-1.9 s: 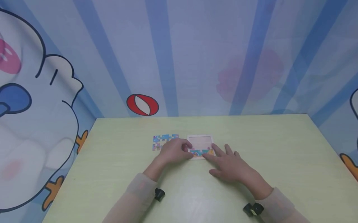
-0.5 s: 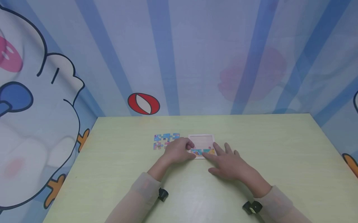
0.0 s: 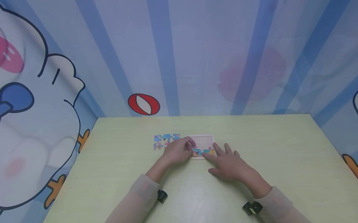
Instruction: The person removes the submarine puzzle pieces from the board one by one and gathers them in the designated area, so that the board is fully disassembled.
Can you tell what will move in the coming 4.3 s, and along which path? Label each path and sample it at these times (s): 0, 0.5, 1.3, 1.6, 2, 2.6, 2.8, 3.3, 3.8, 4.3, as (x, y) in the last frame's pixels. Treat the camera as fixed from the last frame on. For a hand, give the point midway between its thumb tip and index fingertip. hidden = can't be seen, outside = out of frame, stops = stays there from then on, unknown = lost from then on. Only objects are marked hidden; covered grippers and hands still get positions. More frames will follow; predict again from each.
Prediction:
blue and orange corner puzzle piece: (195, 152) (190, 151) (160, 155) (157, 157) stops
left hand: (192, 147) (187, 144) (159, 147) (156, 150) (155, 150) (173, 144) (182, 143) (196, 148) (197, 151) (198, 151)

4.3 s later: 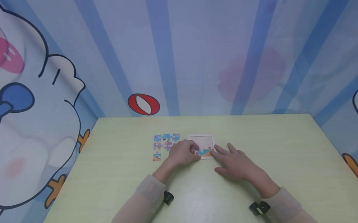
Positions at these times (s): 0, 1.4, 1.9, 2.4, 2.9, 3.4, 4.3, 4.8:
turquoise edge puzzle piece: (202, 152) (186, 150) (168, 154) stops
left hand: (198, 150) (182, 146) (165, 148) (164, 150) (165, 148) (175, 146) (204, 146) (208, 148)

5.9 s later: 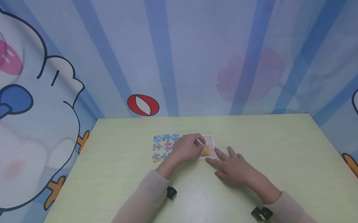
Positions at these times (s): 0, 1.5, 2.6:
orange-yellow corner puzzle piece: (205, 151) (177, 157) (177, 157)
left hand: (201, 143) (174, 149) (167, 126)

